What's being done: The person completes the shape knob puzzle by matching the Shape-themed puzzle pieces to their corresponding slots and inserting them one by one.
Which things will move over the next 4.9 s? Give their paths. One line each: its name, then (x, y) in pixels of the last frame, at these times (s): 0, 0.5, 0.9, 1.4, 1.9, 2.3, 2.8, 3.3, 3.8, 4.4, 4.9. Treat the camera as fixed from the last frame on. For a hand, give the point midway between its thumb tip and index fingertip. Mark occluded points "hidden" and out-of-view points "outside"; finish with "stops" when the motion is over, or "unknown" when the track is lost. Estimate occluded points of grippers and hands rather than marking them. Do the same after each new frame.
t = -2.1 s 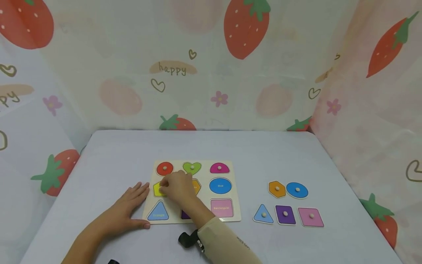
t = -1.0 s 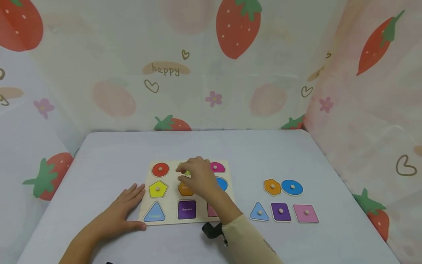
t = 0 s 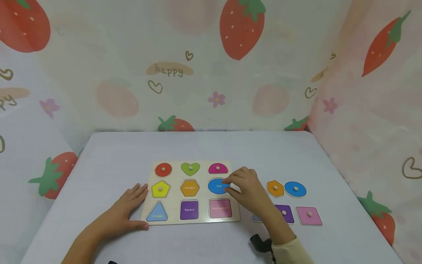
orange hexagon puzzle piece: (275, 188) (275, 188) (275, 188) (275, 188) (275, 188) (275, 188) (271, 184) (264, 181) (243, 173) (211, 173) (193, 180)
right hand: (220, 182) (241, 175) (256, 173) (267, 178) (267, 183) (267, 183) (265, 180) (257, 178) (237, 171) (208, 171) (191, 177)

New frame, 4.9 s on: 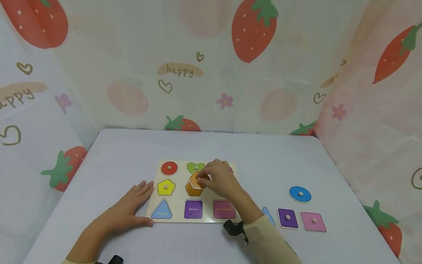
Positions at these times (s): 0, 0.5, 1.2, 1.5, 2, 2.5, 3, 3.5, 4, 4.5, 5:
orange hexagon puzzle piece: (198, 180) (195, 183) (194, 187) stops
right hand: (196, 177) (193, 179) (192, 182) (191, 183) (191, 182) (191, 182) (192, 182) (203, 182) (224, 185) (240, 179) (261, 174)

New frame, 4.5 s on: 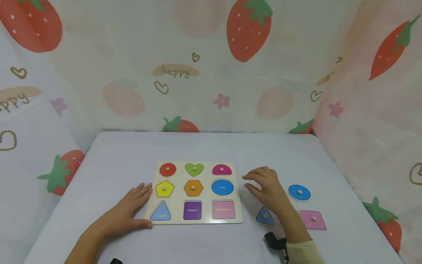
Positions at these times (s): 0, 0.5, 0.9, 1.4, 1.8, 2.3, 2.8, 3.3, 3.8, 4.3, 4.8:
blue oval puzzle piece: (299, 192) (299, 192) (299, 192) (299, 192) (299, 192) (299, 192) (299, 192) (296, 187) (283, 176) (250, 168) (229, 174)
right hand: (239, 179) (259, 174) (272, 174) (284, 178) (290, 183) (289, 187) (290, 187) (288, 183) (275, 173) (245, 164) (226, 172)

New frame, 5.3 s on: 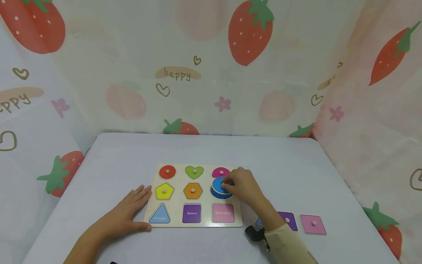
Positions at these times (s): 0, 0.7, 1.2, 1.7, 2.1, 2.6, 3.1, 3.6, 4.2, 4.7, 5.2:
light blue triangle puzzle piece: (260, 222) (260, 222) (260, 222) (260, 222) (260, 222) (260, 222) (260, 222) (260, 222) (268, 221) (267, 218) (250, 206)
right hand: (219, 182) (217, 185) (217, 185) (217, 184) (220, 185) (239, 187) (250, 190) (254, 201) (257, 213) (258, 212) (243, 201)

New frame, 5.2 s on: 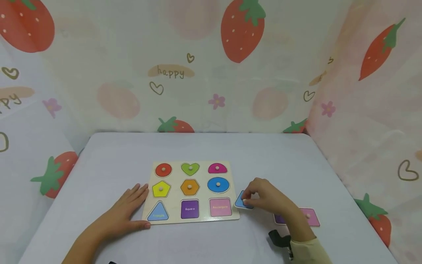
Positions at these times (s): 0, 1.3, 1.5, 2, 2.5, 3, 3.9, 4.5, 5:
light blue triangle puzzle piece: (244, 200) (169, 201) (160, 206) (156, 211) stops
right hand: (238, 197) (169, 197) (162, 200) (157, 206) (157, 206) (157, 206) (157, 207) (176, 195) (214, 191)

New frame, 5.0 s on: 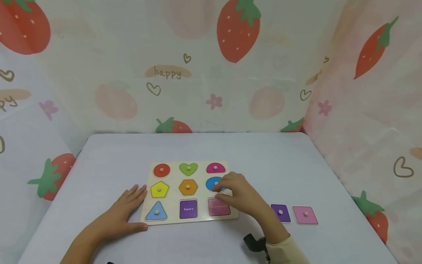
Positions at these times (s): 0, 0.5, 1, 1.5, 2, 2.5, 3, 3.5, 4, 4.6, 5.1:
purple square puzzle piece: (281, 213) (281, 213) (281, 213) (281, 213) (281, 213) (278, 211) (266, 201) (247, 193) (222, 188) (197, 196) (191, 205)
right hand: (212, 191) (242, 185) (260, 189) (269, 200) (271, 208) (269, 205) (259, 196) (242, 189) (219, 185) (195, 192) (188, 199)

